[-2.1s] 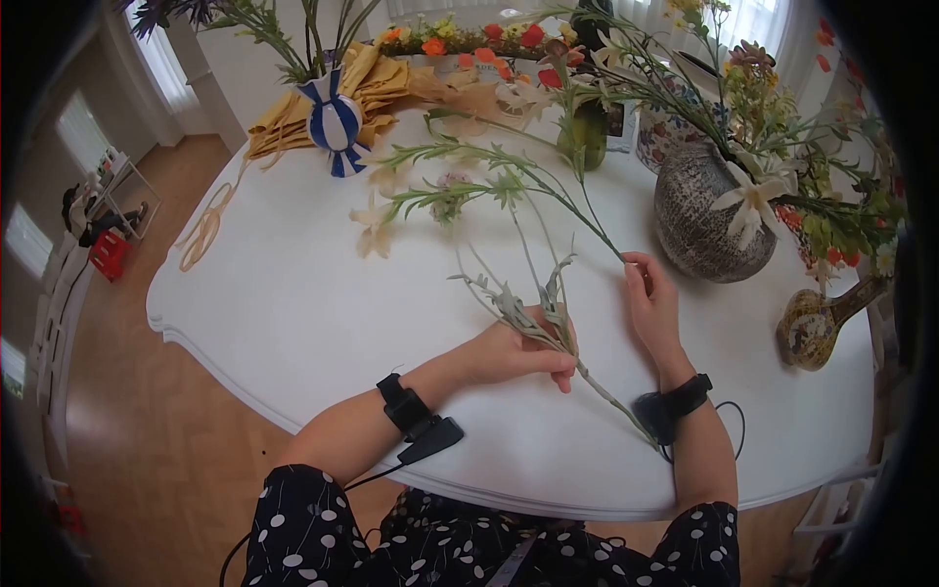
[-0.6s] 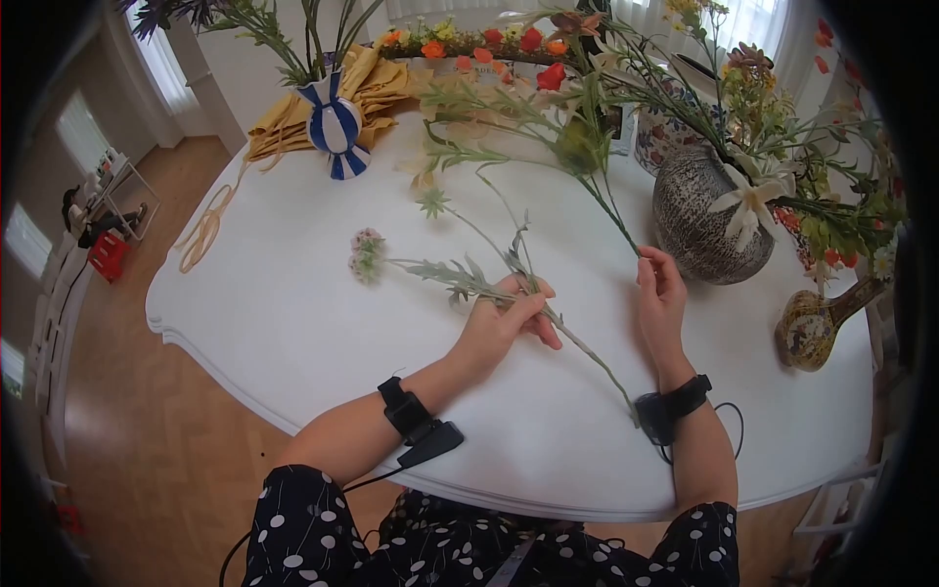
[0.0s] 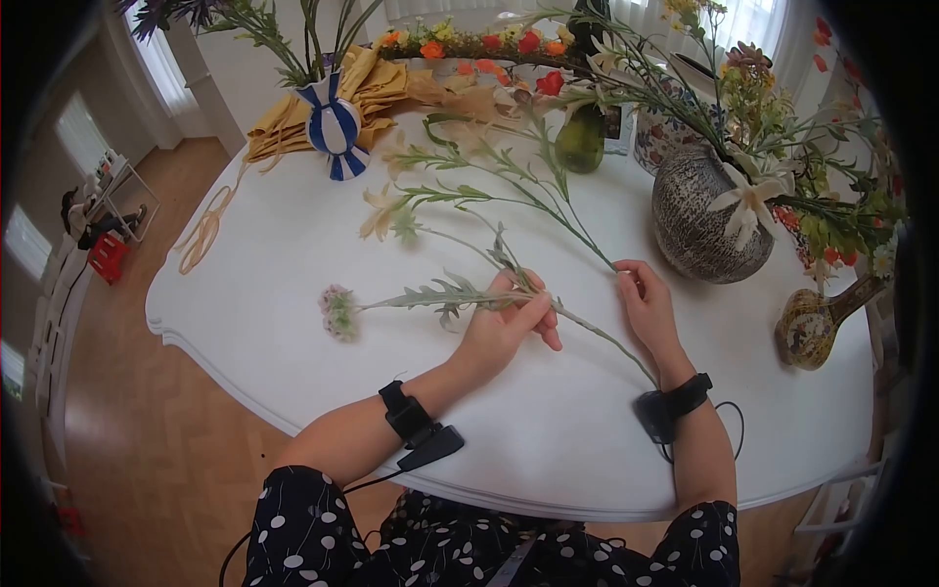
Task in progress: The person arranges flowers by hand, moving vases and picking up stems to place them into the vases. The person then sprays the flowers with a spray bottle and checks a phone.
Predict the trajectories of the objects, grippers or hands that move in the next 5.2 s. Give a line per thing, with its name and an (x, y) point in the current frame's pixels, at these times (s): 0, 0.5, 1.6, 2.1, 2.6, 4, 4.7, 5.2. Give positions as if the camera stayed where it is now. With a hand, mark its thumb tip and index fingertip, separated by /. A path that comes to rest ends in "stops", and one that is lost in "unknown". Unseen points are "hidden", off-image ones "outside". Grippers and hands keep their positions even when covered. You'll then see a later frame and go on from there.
pink pompom flower stem with gray-green leaves: (484, 296) (487, 348) (222, 222) (114, 128) (178, 54) (278, 15) (273, 24) (273, 24)
cream lily stem with green leaves: (506, 179) (504, 191) (484, 183) (475, 185) (481, 180) (483, 181) (493, 188) (497, 182)
left hand: (545, 297)/(541, 288) (563, 339)/(556, 317) (286, 171)/(295, 165) (148, 93)/(160, 90) (236, 34)/(241, 41) (310, 50)/(318, 53) (266, 68)/(266, 69) (536, 281)/(549, 289)

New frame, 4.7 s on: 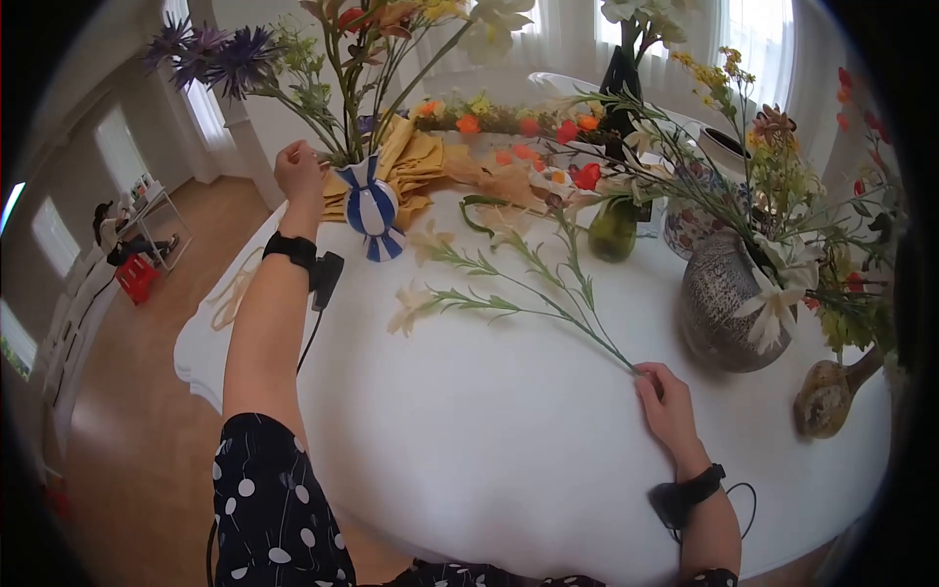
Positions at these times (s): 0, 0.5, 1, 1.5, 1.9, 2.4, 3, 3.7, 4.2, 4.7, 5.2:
cream lily stem with green leaves: (528, 289) (552, 304) (551, 334) (540, 77) outside (755, 97) (727, 171) (697, 192) stops
left hand: (304, 142)/(304, 142) (565, 395)/(577, 396) (589, 350)/(591, 322) (654, 119)/(662, 133) (775, 70)/(755, 79) (789, 199)/(769, 206) (776, 241)/(758, 242) (696, 328)/(685, 297) (560, 340)/(571, 334) stops
right hand: (642, 381)/(640, 372) (649, 379)/(643, 370) (652, 396)/(642, 385) (675, 362)/(687, 337) (653, 373)/(661, 350) (652, 376)/(659, 356) (650, 378)/(656, 358) (648, 379)/(653, 359) (647, 379)/(648, 360) (645, 372)/(643, 358) (638, 362)/(635, 352)

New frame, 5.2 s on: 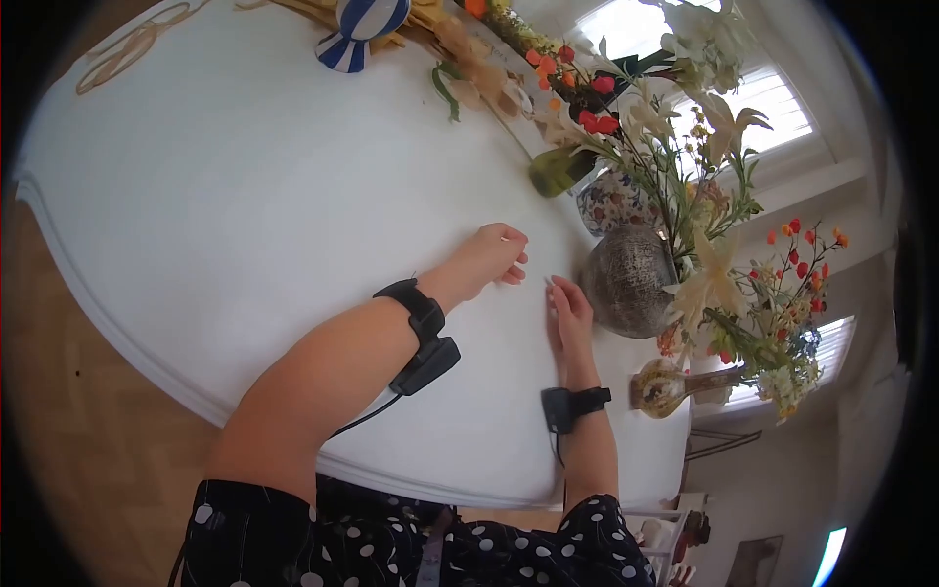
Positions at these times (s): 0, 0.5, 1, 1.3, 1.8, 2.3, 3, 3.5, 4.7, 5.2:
green spray bottle with black trigger: (560, 169) (560, 169) (560, 169) (560, 169) (560, 169) (560, 169) (560, 169) (567, 183) (545, 288) (534, 314)
left hand: (528, 239)/(524, 243) (521, 235)/(521, 238) (516, 228)/(517, 227) (515, 229)/(517, 228) (514, 226)/(516, 229) (515, 225)/(515, 229) (516, 227)/(517, 229) (517, 227)/(518, 229) (535, 217)/(533, 222) (554, 224)/(556, 247)
right hand: (557, 288)/(553, 279) (515, 180)/(524, 164) (504, 149)/(525, 131) (500, 146)/(516, 132) (548, 142)/(557, 143) (553, 171)/(556, 165) (575, 184)/(602, 190) (570, 167)/(608, 184) (576, 264)/(544, 266) (567, 307)/(537, 285)

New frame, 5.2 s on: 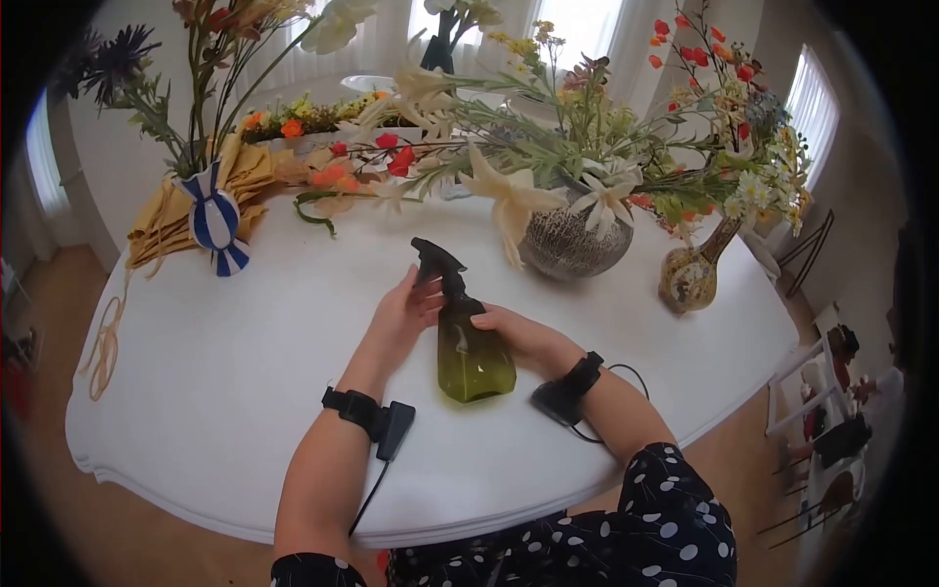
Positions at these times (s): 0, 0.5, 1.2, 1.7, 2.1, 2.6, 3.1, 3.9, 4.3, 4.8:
green spray bottle with black trigger: (467, 338) (487, 350) (430, 308) (441, 296) (436, 298) (233, 240) (179, 240) (203, 245) (214, 246) (233, 244)
left hand: (415, 265)/(444, 273) (415, 268)/(463, 282) (349, 253)/(384, 267) (361, 248)/(385, 251) (378, 233)/(387, 213) (123, 193)/(146, 150) (100, 179)/(111, 154) (131, 162)/(145, 133) (156, 153)/(168, 135) (182, 148)/(200, 154)
right hand: (470, 320)/(447, 317) (473, 327)/(442, 320) (453, 348)/(453, 292) (464, 311)/(455, 292) (485, 290)/(430, 321) (473, 299)/(432, 321) (451, 320)/(424, 328) (450, 327)/(424, 329) unknown

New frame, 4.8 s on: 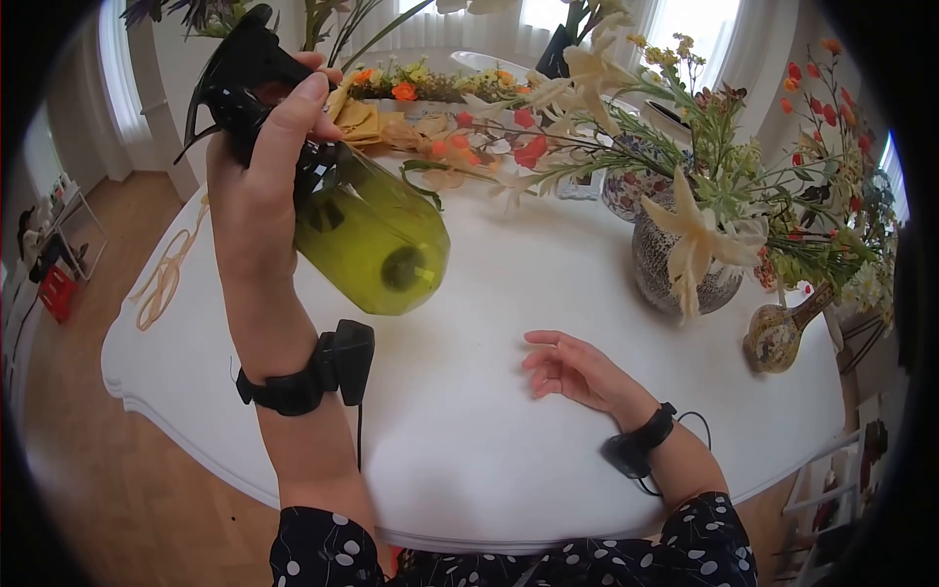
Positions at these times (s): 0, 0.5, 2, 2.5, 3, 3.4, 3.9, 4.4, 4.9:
green spray bottle with black trigger: (349, 210) (359, 217) (356, 209) (283, 207) (276, 203) (295, 204) (345, 218) (385, 239) (406, 247)
left hand: (305, 76)/(325, 91) (356, 83)/(360, 68) (322, 80)/(331, 74) (185, 101)/(205, 72) (185, 98)/(199, 65) (229, 91)/(238, 87) (328, 86)/(324, 67) (408, 116)/(391, 89) (447, 138)/(435, 104)

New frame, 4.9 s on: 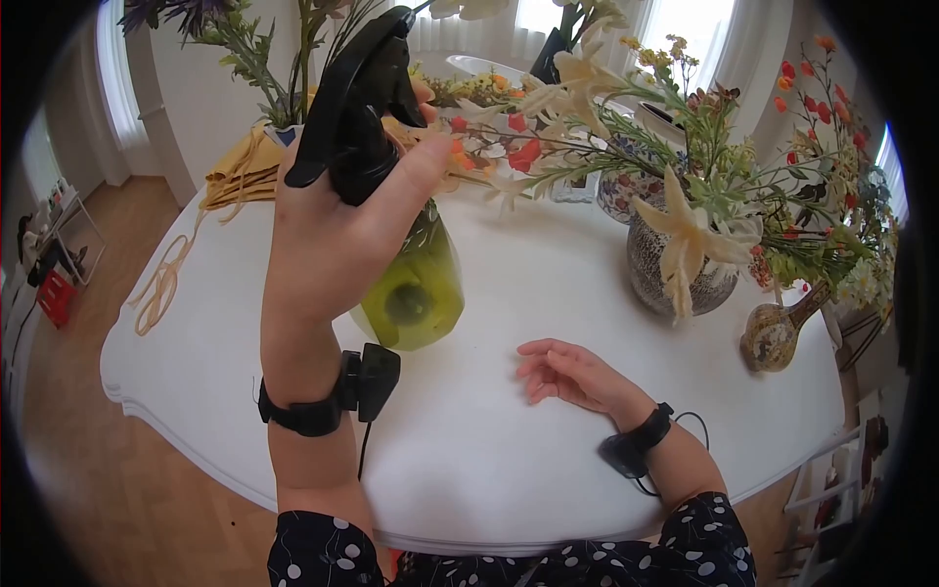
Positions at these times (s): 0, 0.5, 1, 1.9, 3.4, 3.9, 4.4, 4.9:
green spray bottle with black trigger: (399, 252) (442, 275) (483, 295) (690, 357) (692, 366) (692, 372) (696, 369) (683, 356)
left hand: (438, 144)/(427, 111) (508, 187)/(485, 126) (552, 217)/(527, 137) (772, 298)/(768, 239) (748, 354)/(755, 294) (747, 355)/(754, 298) (765, 344)/(772, 272) (773, 287)/(746, 210)
right hand: (551, 352)/(521, 352) (550, 353)/(519, 354) (549, 354)/(520, 354) (708, 295)/(672, 278) (673, 437)/(665, 376) (673, 437)/(665, 379) (676, 434)/(667, 351) (669, 425)/(655, 332)

